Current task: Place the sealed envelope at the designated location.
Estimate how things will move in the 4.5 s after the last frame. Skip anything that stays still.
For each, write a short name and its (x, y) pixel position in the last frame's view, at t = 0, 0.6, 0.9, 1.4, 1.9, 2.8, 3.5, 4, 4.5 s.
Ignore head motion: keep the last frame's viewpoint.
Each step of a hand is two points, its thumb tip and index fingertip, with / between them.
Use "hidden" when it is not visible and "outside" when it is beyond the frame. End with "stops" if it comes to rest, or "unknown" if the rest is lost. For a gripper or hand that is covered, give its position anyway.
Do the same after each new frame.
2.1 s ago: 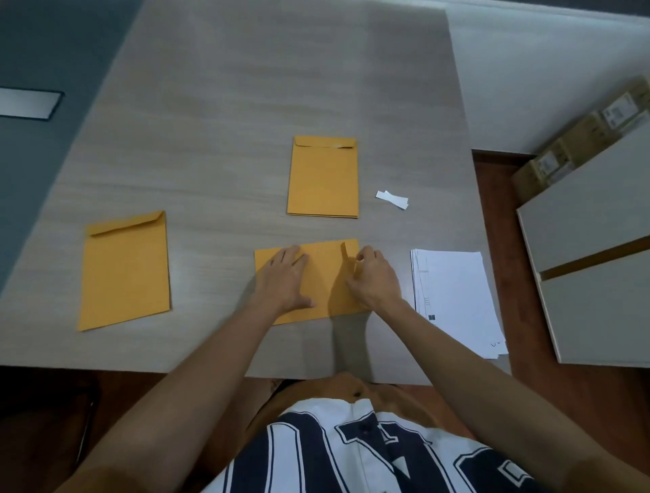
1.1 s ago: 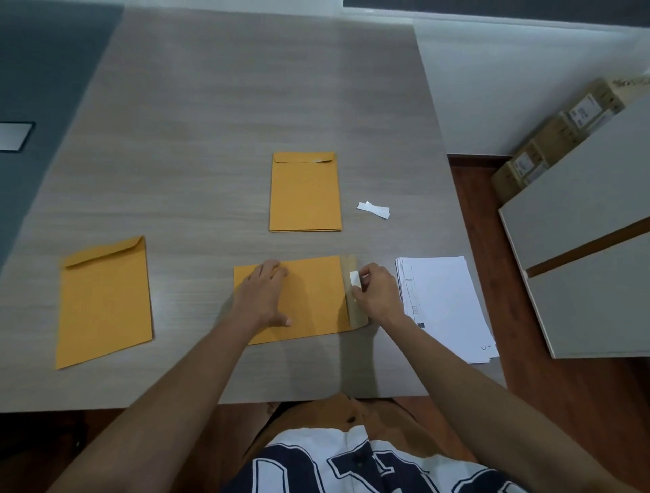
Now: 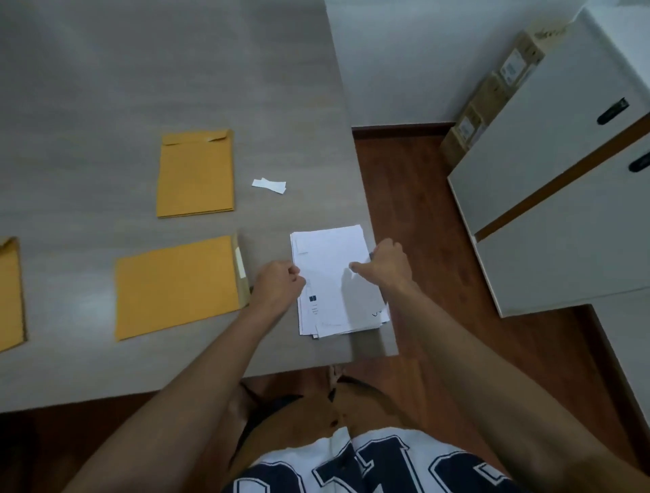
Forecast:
bunch of white paper sheets: (336, 280) (339, 280) (341, 281) (341, 279) (341, 269) (354, 268) (349, 275) (343, 260) (355, 273)
left hand: (296, 280)/(299, 283) (304, 288)/(303, 287) (312, 292)/(308, 292) (324, 280)/(320, 275) (326, 271)/(322, 256) (304, 282)/(302, 282) (328, 282)/(327, 272) (322, 264)/(324, 252) (314, 273)/(302, 261)
right hand: (351, 264)/(380, 249) (354, 276)/(378, 257) (355, 277)/(379, 258) (354, 275)/(376, 259) (349, 259)/(363, 257) (368, 264)/(370, 259) (360, 268)/(366, 261) (359, 253)/(372, 244) (373, 265)/(379, 259)

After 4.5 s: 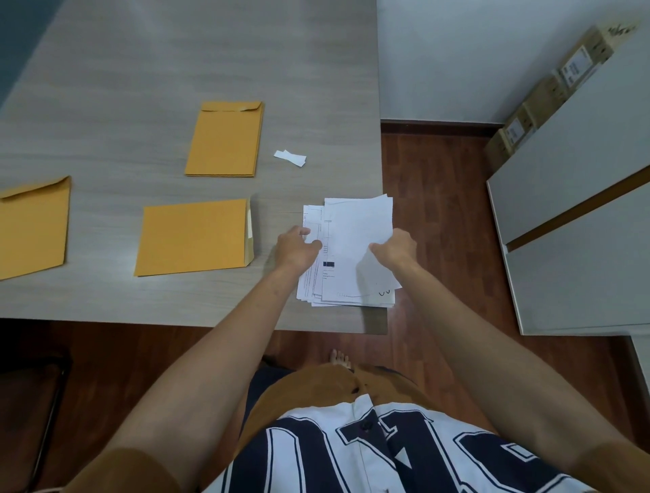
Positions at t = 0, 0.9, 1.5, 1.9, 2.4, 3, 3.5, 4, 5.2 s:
bunch of white paper sheets: (356, 249) (356, 251) (349, 244) (299, 205) (176, 179) (160, 210) (141, 175) (158, 190) (180, 213)
left hand: (316, 242)/(307, 231) (317, 243)/(316, 236) (335, 237)/(327, 223) (284, 203)/(283, 186) (163, 180)/(158, 164) (153, 208)/(147, 197) (130, 184)/(136, 175) (116, 209)/(114, 188) (146, 227)/(145, 215)
right hand: (375, 244)/(384, 241) (373, 242)/(385, 240) (362, 228)/(374, 232) (302, 189)/(328, 177) (190, 173)/(207, 164) (173, 206)/(189, 197) (157, 197)/(180, 186) (175, 200)/(195, 190) (197, 226)/(209, 218)

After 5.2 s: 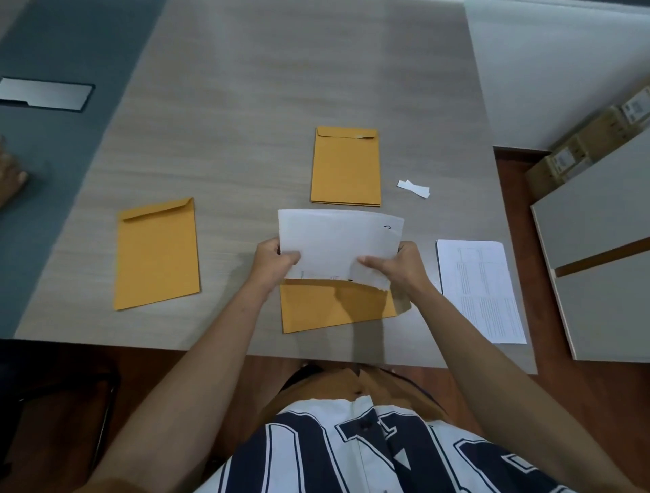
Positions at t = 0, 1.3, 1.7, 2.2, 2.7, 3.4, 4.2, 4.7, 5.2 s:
yellow envelope: (338, 296) (337, 286) (338, 286) (340, 287) (347, 289) (349, 289) (337, 290) (362, 279) (370, 277)
bunch of white paper sheets: (338, 247) (453, 269) (447, 270) (434, 274) (442, 267) (434, 272) (398, 272) (416, 263) (422, 254)
left hand: (297, 258)/(301, 247) (390, 285)/(361, 280) (393, 283)/(362, 278) (393, 287)/(373, 281) (389, 286)/(363, 250) (384, 324)/(376, 245) (390, 319)/(380, 241) (413, 310)/(401, 227) (406, 315)/(403, 227)
right hand: (360, 261)/(368, 253) (471, 277)/(478, 273) (465, 279)/(471, 271) (448, 281)/(448, 271) (460, 271)/(460, 260) (448, 278)/(449, 267) (413, 267)/(410, 259) (409, 259)/(411, 252) (417, 253)/(415, 257)

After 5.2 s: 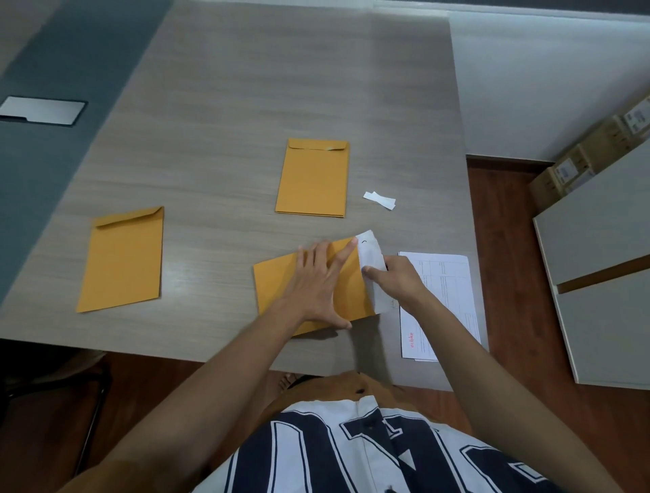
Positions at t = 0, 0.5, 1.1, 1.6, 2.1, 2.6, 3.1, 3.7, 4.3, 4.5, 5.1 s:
yellow envelope: (313, 288) (318, 290) (320, 290) (321, 289) (297, 304) (297, 306) (298, 306) (299, 304) (299, 301) (303, 300) (320, 307)
bunch of white paper sheets: (374, 266) (373, 286) hidden hidden hidden hidden hidden hidden hidden hidden hidden
white adhesive backing strip: hidden hidden hidden hidden (357, 291) (359, 293) (359, 294) (358, 285) (356, 276) (371, 231) (376, 201)
left hand: (351, 328)/(350, 239) (353, 335)/(360, 243) (352, 335)/(359, 243) (353, 330)/(358, 242) (338, 337)/(333, 271) (340, 316)/(333, 273) (340, 316)/(332, 273) (342, 312)/(331, 270) (345, 304)/(330, 265) (336, 286)/(321, 252) (312, 281)/(301, 256)
right hand: (366, 265)/(368, 269) (364, 276)/(361, 280) (367, 280)/(361, 284) (366, 282)/(362, 279) (362, 289)/(363, 286) (354, 290)/(354, 277) (355, 277)/(355, 278) (355, 276)/(352, 262) (357, 259)/(359, 257) (382, 230)/(382, 227) (344, 270)/(354, 235)

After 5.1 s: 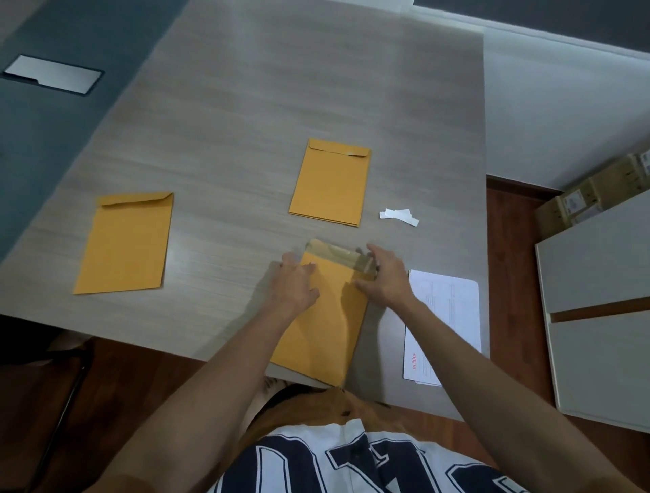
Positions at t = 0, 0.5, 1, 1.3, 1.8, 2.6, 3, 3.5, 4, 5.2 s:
yellow envelope: (325, 316) (323, 322) (325, 322) (326, 321) (326, 322) (326, 322) (326, 322) (328, 323) (333, 330) (326, 203)
left hand: (320, 289)/(311, 262) (316, 305)/(311, 248) (315, 300)/(315, 261) (314, 298)/(315, 261) (341, 303)/(340, 268) (311, 299)/(311, 268) (309, 298)/(311, 267) (313, 275)/(309, 264) (317, 282)/(305, 267) (310, 150)/(300, 144)
right hand: (354, 282)/(367, 247) (341, 298)/(345, 274) (329, 293)/(331, 269) (358, 298)/(358, 274) (361, 299)/(361, 275) (327, 291)/(331, 270) (359, 302)/(362, 281) (358, 282)/(368, 290) (352, 287)/(363, 271) (357, 163)/(374, 157)

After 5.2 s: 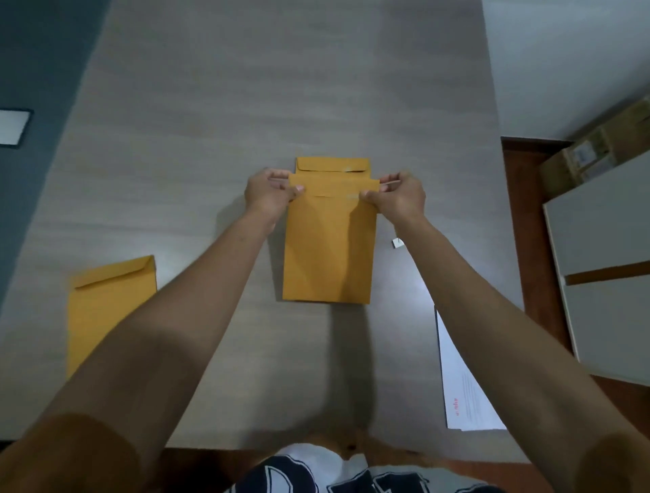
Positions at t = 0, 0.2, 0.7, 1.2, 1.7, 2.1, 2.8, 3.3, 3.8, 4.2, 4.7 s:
yellow envelope: (330, 239) (331, 212) stops
yellow envelope: (108, 305) (108, 305) (108, 305) (108, 305) (141, 305) (227, 327) (297, 345) (298, 345) (300, 339) stops
left hand: (303, 186)/(289, 178) (307, 159)/(294, 152) (293, 176)/(289, 171) (216, 257)/(204, 243) (155, 331)/(132, 315) (234, 347)/(212, 322) (320, 385)/(307, 329) (343, 358)/(335, 297) (341, 361)/(339, 289) stops
right hand: (361, 194)/(380, 183) (359, 165)/(378, 159) (358, 174)/(368, 168) (257, 243)/(267, 234) (188, 301)/(197, 282) (245, 304)/(257, 282) (362, 326)/(357, 318) (372, 341)/(370, 320) (364, 334)/(349, 303) (355, 332)/(349, 306) (354, 323)/(346, 299)

